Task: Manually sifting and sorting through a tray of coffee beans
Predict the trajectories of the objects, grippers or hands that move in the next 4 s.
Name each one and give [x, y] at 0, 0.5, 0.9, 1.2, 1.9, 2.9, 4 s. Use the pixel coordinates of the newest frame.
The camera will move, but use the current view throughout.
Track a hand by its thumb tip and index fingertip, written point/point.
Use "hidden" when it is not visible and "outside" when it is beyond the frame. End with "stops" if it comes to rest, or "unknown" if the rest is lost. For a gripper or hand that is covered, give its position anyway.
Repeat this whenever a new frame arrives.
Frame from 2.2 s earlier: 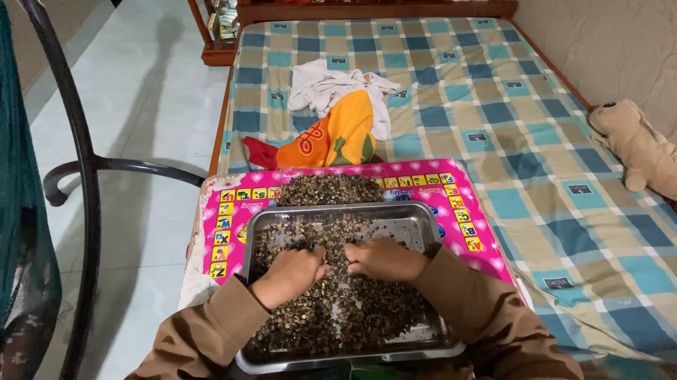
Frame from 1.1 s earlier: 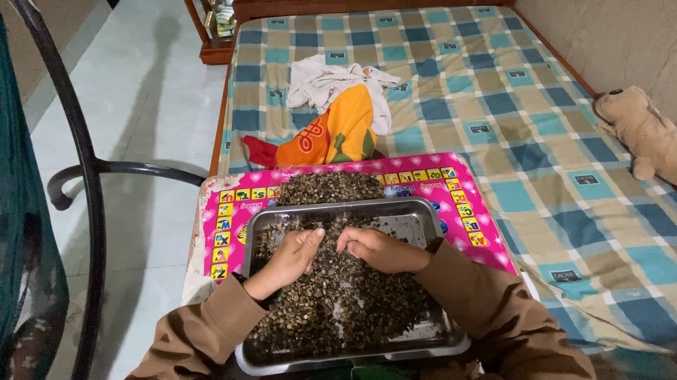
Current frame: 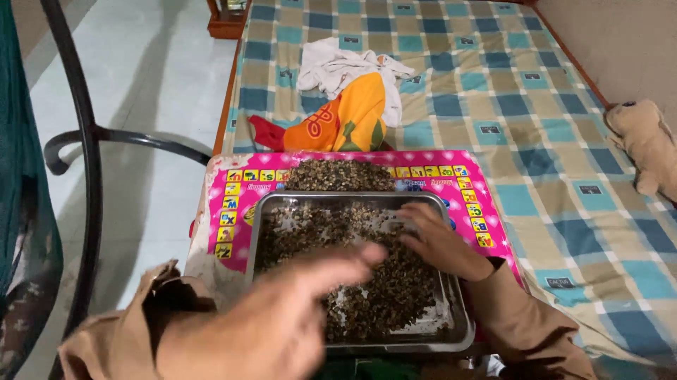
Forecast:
coffee beans: [354, 283] [335, 280] [345, 253] [337, 282] [340, 288] [309, 251] [340, 254]
left hand: [319, 321]/[347, 270] [209, 316]/[241, 275] [304, 334]/[348, 303] [284, 346]/[291, 270] [328, 266]/[336, 240] [300, 326]/[289, 294] [301, 219]/[303, 213]
right hand: [403, 239]/[394, 215] [387, 242]/[377, 220] [399, 236]/[388, 214] [402, 281]/[410, 252] [358, 278]/[343, 244] [320, 289]/[308, 282] [362, 212]/[350, 211]

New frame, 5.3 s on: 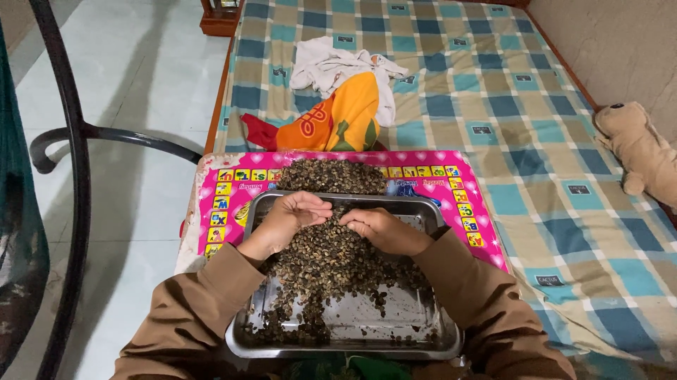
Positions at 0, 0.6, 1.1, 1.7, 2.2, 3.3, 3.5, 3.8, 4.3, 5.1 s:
coffee beans: [330, 260] [328, 263] [334, 267] [332, 262] [328, 262] [325, 260] [324, 262] [343, 269] [331, 266] [340, 275]
left hand: [315, 217]/[321, 204] [315, 220]/[338, 217] [335, 255]/[333, 236] [325, 224]/[334, 226] [306, 215]/[326, 206] [310, 198]/[311, 200] [312, 198]/[309, 205] [338, 263]/[333, 245] [327, 219]/[322, 232] [340, 259]/[340, 249]
right hand: [352, 223]/[342, 226] [348, 242]/[345, 233] [354, 223]/[352, 228] [357, 220]/[350, 227] [346, 241]/[342, 236] [349, 267]/[342, 242] [347, 235]/[345, 240] [355, 213]/[348, 224] [347, 233]/[344, 235] [353, 223]/[346, 220]

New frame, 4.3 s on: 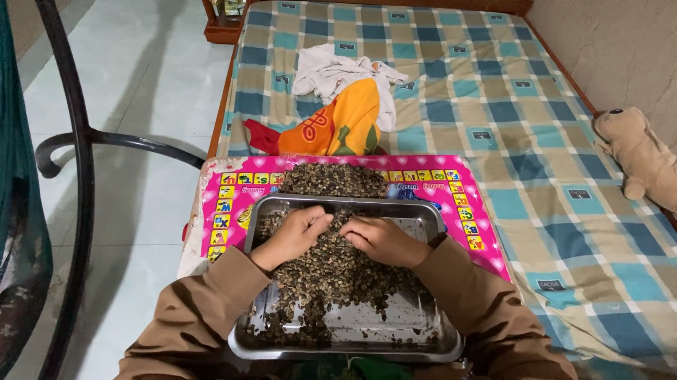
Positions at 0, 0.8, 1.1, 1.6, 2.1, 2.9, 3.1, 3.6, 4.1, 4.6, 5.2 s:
coffee beans: [332, 267] [340, 276] [336, 272] [331, 271] [331, 271] [331, 270] [332, 270] [327, 269] [340, 274] [330, 267] [346, 270]
left hand: [328, 220]/[323, 233] [341, 260]/[340, 250] [335, 247]/[326, 252] [335, 227]/[334, 228] [337, 243]/[329, 243] [335, 226]/[324, 247] [335, 227]/[326, 244] [330, 224]/[322, 235] [335, 259]/[322, 263] [307, 191]/[312, 210] [339, 279]/[325, 273]
right hand: [347, 233]/[344, 236] [353, 225]/[346, 222] [355, 224]/[341, 224] [350, 243]/[343, 237] [350, 247]/[343, 240] [350, 237]/[352, 243] [353, 235]/[350, 242] [343, 268]/[346, 254] [349, 233]/[350, 226] [351, 229]/[344, 226] [355, 222]/[345, 217]

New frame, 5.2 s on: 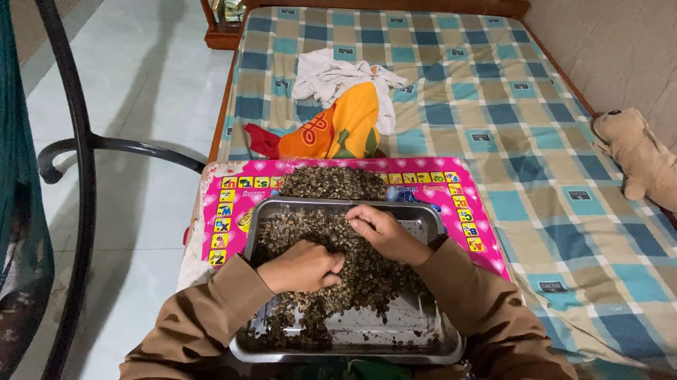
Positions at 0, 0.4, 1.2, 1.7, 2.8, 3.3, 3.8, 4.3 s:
coffee beans: [347, 270] [328, 270] [346, 273] [325, 273] [335, 263] [335, 263] [332, 263] [334, 248]
left hand: [340, 280]/[325, 274] [322, 219]/[328, 225] [338, 273]/[328, 269] [323, 217]/[330, 227] [328, 155]/[332, 168] [435, 251]/[447, 246] [443, 337]/[512, 336] [334, 255]/[333, 261]
right hand: [355, 222]/[345, 217] [349, 267]/[343, 256] [356, 220]/[349, 217] [351, 262]/[342, 255] [357, 172]/[349, 175] [354, 210]/[347, 202] [352, 232]/[344, 221] [350, 267]/[347, 277]

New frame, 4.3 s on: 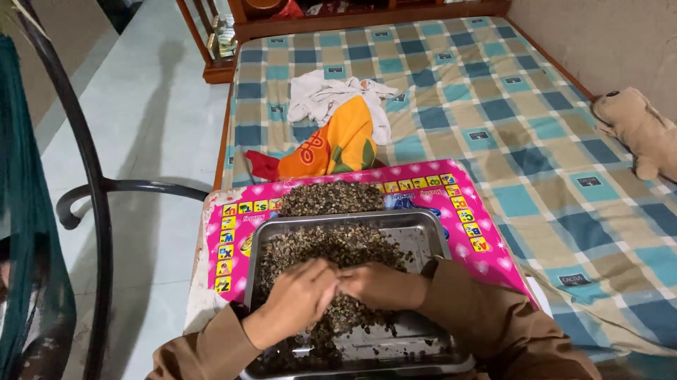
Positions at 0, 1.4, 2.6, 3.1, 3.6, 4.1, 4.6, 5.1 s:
coffee beans: [334, 264] [331, 287] [327, 284] [333, 273] [327, 284] [330, 286] [335, 290] [329, 287]
left hand: [331, 273]/[330, 279] [314, 258]/[319, 253] [323, 265]/[323, 270] [342, 327]/[340, 289] [319, 249]/[315, 256] [321, 258]/[322, 254] [331, 270]/[322, 275] [317, 247]/[307, 278]
right hand: [351, 282]/[348, 292] [348, 263]/[341, 267] [354, 312]/[352, 302] [344, 254]/[343, 260] [348, 308]/[336, 281] [345, 254]/[341, 262] [338, 258]/[338, 266] [344, 282]/[342, 280]

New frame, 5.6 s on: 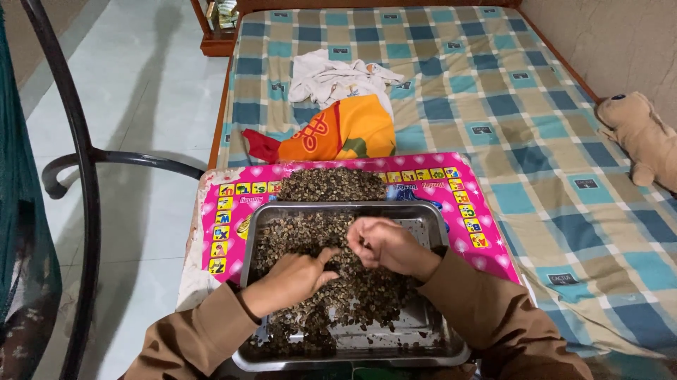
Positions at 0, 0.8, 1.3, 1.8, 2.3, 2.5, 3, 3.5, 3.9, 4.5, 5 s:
coffee beans: [338, 274] [326, 275] [334, 278] [323, 274] [332, 268] [334, 268] [328, 277] [330, 277] [328, 277] [334, 268] [331, 281]
left hand: [335, 274]/[333, 252] [312, 227]/[301, 252] [322, 259]/[312, 259] [318, 235]/[303, 253] [331, 329]/[338, 290] [341, 300]/[317, 297] [321, 261]/[306, 239] [311, 236]/[315, 253] [310, 226]/[307, 256] [344, 309]/[340, 291] [331, 255]/[325, 255]
right hand: [362, 232]/[351, 240] [343, 271]/[348, 271] [353, 242]/[345, 244] [347, 299]/[350, 291] [357, 238]/[339, 238] [355, 239]/[345, 245] [350, 293]/[337, 268] [355, 244]/[346, 254] [342, 251]/[342, 259] [358, 234]/[348, 233] [343, 274]/[344, 263]

